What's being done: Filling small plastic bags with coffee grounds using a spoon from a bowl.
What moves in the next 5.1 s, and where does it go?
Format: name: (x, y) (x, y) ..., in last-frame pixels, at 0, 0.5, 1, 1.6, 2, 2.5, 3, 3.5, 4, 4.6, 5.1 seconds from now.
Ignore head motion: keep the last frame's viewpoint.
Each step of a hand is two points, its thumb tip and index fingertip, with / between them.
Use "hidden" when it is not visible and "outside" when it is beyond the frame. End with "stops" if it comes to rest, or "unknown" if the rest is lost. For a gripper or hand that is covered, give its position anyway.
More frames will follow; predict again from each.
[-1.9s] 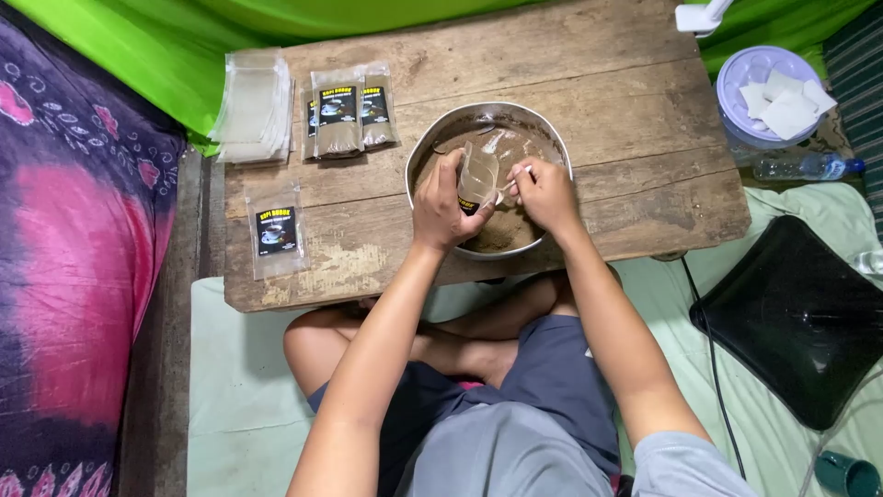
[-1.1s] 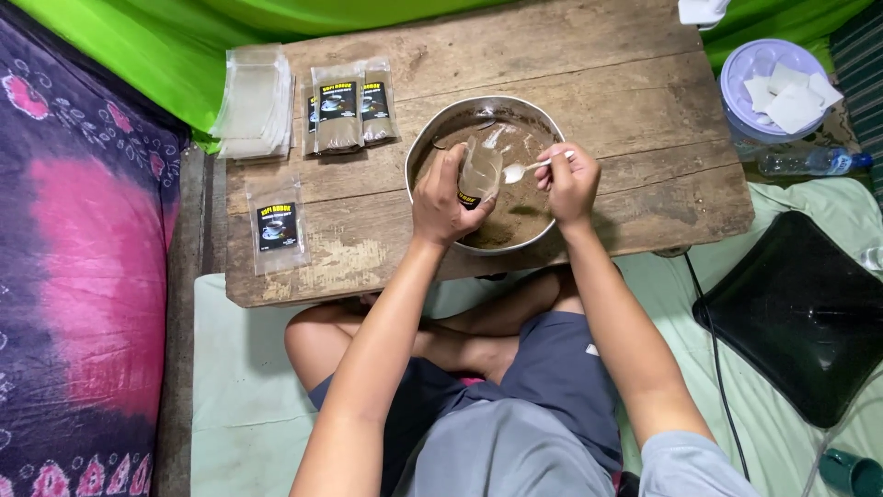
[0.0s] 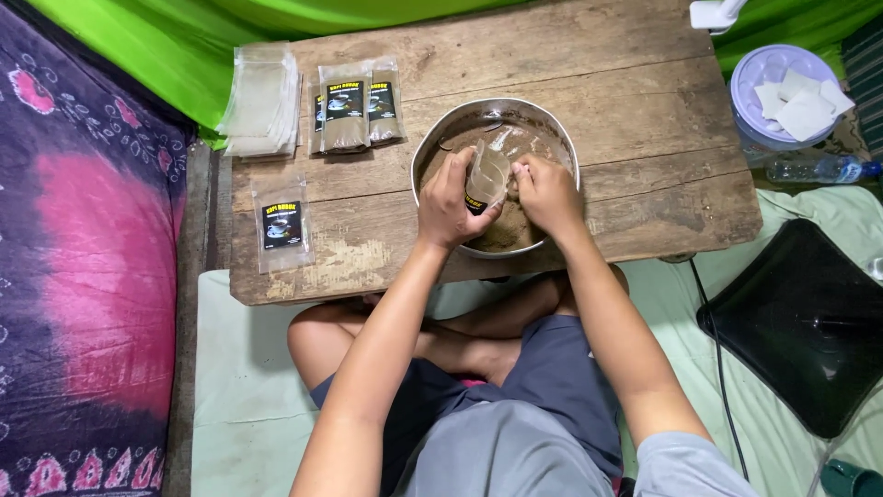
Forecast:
small white plastic spoon: (509, 182) (510, 184) (514, 184) (511, 192) (511, 194) (508, 195) (503, 201) (509, 192) (499, 201) (501, 201) (513, 185)
right hand: (519, 167)/(514, 176) (516, 176)/(512, 183) (524, 169)/(518, 181) (522, 180)/(521, 183) (520, 179)/(518, 187) (512, 177)/(509, 187) (510, 187)/(510, 195) (517, 172)/(510, 185) (506, 186)/(508, 196) (510, 187)/(510, 196) (523, 170)/(515, 180)

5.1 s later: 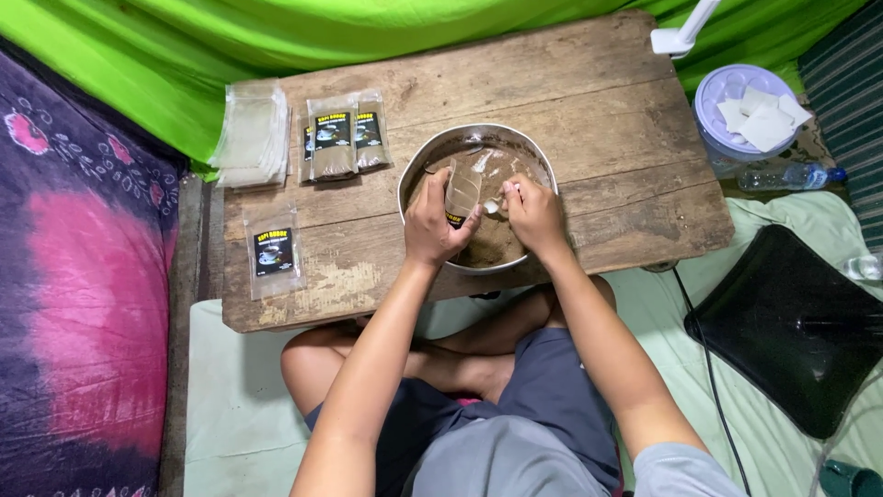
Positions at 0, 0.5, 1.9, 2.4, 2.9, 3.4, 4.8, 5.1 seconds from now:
small white plastic spoon: (499, 200) (500, 210) (492, 219) (497, 212) (500, 215) (503, 206) (498, 210) (486, 214)
right hand: (508, 185)/(502, 194) (505, 192)/(509, 202) (500, 205)/(499, 215) (504, 195)/(499, 206) (506, 198)/(506, 206) (514, 184)/(504, 196) (507, 195)/(505, 198) (498, 204)/(494, 208)

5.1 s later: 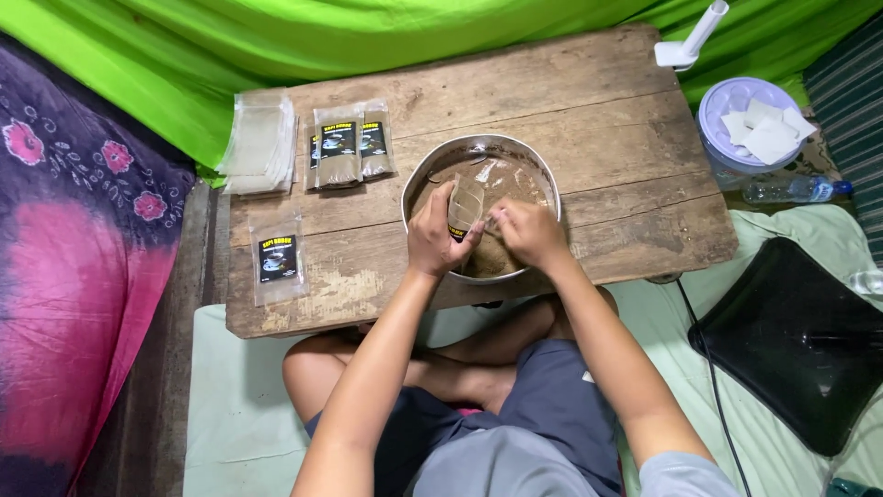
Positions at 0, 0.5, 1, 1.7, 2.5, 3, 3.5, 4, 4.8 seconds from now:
small white plastic spoon: (488, 222) (494, 226) (493, 240) (493, 233) (494, 216) (504, 222) stops

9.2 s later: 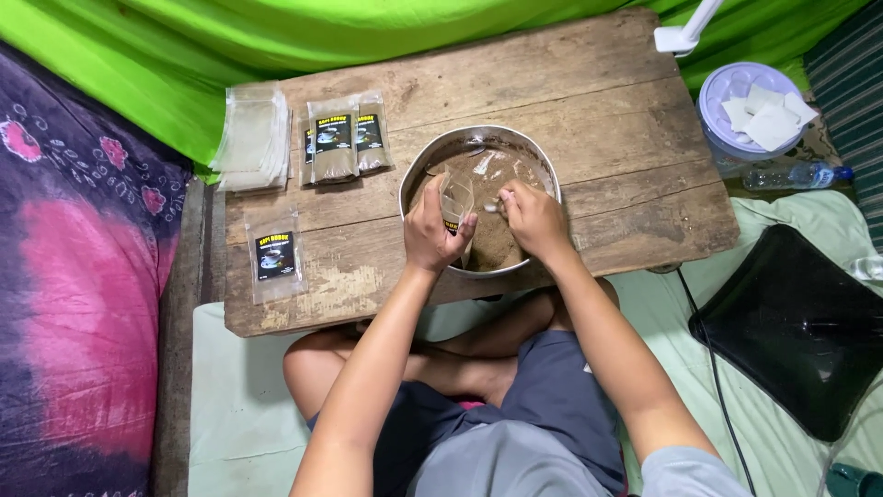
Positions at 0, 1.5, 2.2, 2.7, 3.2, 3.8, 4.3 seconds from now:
small white plastic spoon: (498, 203) (525, 166) (506, 191) (494, 206) (492, 212) (492, 207) (486, 217)
right hand: (507, 193)/(504, 200) (550, 138)/(531, 151) (527, 177)/(510, 184) (502, 192)/(496, 201) (500, 198)/(496, 205) (499, 191)/(494, 199) (490, 206)/(487, 212)

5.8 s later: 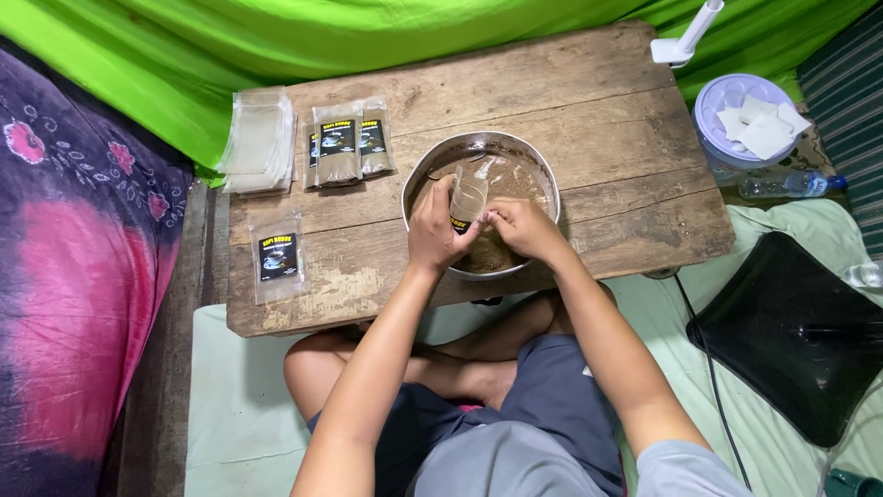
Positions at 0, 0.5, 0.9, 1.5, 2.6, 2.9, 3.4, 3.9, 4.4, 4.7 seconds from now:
small white plastic spoon: (486, 225) (486, 232) (486, 235) (488, 230) (491, 228) (493, 222) (505, 207) (532, 183) (489, 193) (530, 174)
right hand: (491, 217)/(485, 222) (492, 221)/(490, 228) (495, 220)/(494, 225) (496, 218)/(494, 222) (501, 211)/(497, 216) (505, 211)/(502, 217) (517, 194)/(507, 203) (553, 171)/(540, 174) (497, 180)/(488, 194) (562, 163)/(543, 170)

